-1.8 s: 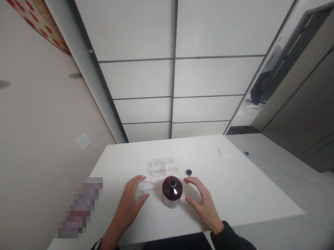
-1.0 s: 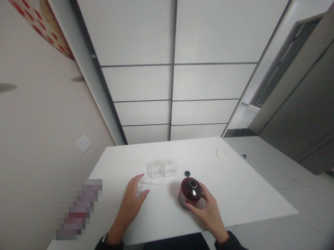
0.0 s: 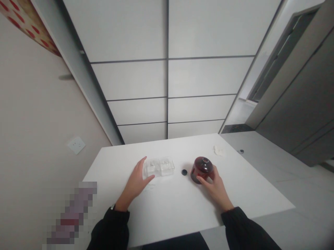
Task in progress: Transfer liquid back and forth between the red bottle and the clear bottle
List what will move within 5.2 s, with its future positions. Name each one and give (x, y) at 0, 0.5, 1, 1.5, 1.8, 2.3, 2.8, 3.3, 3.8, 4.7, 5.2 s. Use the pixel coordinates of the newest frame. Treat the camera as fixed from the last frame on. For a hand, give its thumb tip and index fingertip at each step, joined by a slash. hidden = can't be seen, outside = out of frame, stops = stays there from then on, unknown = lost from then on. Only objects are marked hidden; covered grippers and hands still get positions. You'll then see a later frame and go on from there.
red bottle: (201, 170) (201, 170) (202, 170) (202, 170) (206, 172) (209, 175) (210, 188) (204, 202) (192, 200) (191, 196) (187, 193)
clear square glass bottle: (151, 168) (147, 171) (161, 201) (164, 202) (166, 204) (166, 205) (169, 204) (170, 207) (171, 208) (173, 208) (174, 207)
left hand: (150, 175)/(146, 158) (151, 175)/(146, 161) (161, 210)/(158, 188) (161, 213)/(158, 189) (162, 216)/(159, 190) (162, 216)/(159, 190) (167, 210)/(162, 202) (167, 218)/(161, 191) (169, 221)/(161, 190) stops
right hand: (197, 175)/(203, 163) (216, 169)/(215, 167) (214, 169)/(212, 163) (195, 175)/(205, 159) (195, 177)/(202, 166) (197, 179)/(210, 167) (197, 199)/(202, 179) (193, 206)/(195, 184) (190, 204)/(186, 180) (194, 201)/(184, 180) (190, 196)/(180, 176)

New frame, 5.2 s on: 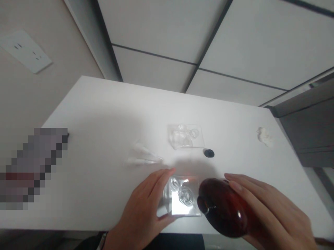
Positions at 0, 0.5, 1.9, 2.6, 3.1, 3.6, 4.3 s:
red bottle: (228, 208) (231, 212) (233, 211) stops
right hand: (231, 213)/(235, 183) (234, 223)/(239, 186) (233, 223)/(228, 185) (236, 226)/(228, 185) (236, 226)/(230, 187) (237, 219)/(229, 184) (237, 225)/(229, 187)

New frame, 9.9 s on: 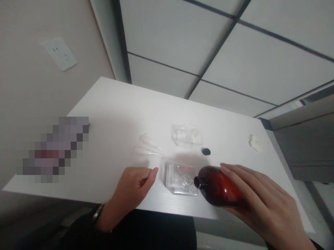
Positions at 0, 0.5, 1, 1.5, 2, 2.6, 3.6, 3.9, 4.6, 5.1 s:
red bottle: (222, 187) (222, 187) (222, 186) (221, 185) (223, 184) (219, 180) (219, 179) (220, 179) (221, 179) (225, 180)
clear square glass bottle: (181, 179) (181, 179) (181, 179) (181, 179) (179, 174) stops
left hand: (153, 169)/(140, 185) (153, 169)/(139, 185) (156, 172)/(149, 183) (176, 193)/(179, 160) (170, 186)/(175, 159) stops
right hand: (225, 192)/(220, 170) (222, 192)/(220, 169) (222, 190)/(221, 171) (221, 192)/(219, 170) (225, 186)/(216, 165) (217, 181)/(214, 161) (212, 186)/(216, 162) (211, 185)/(217, 162) (215, 182)/(216, 162) (223, 181)/(218, 163)

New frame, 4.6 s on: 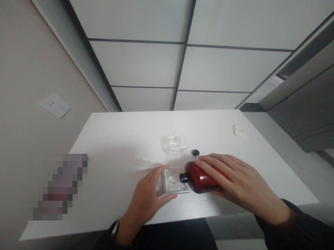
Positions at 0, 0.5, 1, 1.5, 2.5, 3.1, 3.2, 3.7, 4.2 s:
red bottle: (206, 176) (206, 176) (207, 176) (206, 177) (206, 176) (204, 179) (206, 180) (225, 170) (224, 168)
clear square glass bottle: (174, 181) (174, 181) (174, 182) (174, 181) (175, 181) (174, 181) (173, 180) (160, 166) (151, 153)
right hand: (205, 180)/(196, 162) (207, 177)/(197, 162) (207, 177)/(197, 162) (210, 177)/(198, 163) (207, 183)/(197, 163) (204, 188)/(198, 163) (205, 189)/(202, 163) (214, 175)/(227, 157) (216, 173)/(227, 156)

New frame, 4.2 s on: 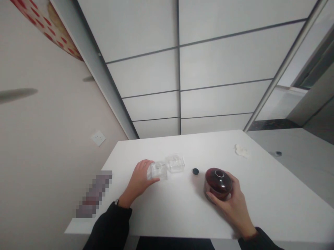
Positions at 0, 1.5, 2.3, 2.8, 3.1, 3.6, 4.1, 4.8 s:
red bottle: (218, 184) (219, 192) (197, 188) (198, 188) (200, 190) (201, 189) (198, 187) (201, 188)
clear square glass bottle: (175, 163) (178, 193) (181, 197) (183, 198) (183, 198) (182, 196) stops
left hand: (158, 177)/(155, 164) (178, 212)/(175, 177) (180, 213)/(173, 179) (181, 218)/(173, 181) (181, 219)/(173, 180) (181, 213)/(176, 179) (181, 212)/(176, 179) (180, 207)/(177, 179)
right hand: (209, 188)/(221, 173) (210, 199)/(218, 178) (206, 195)/(197, 175) (208, 188)/(194, 176) (216, 189)/(197, 178) (216, 189)/(196, 180) (212, 188)/(193, 177) (209, 192)/(195, 181)

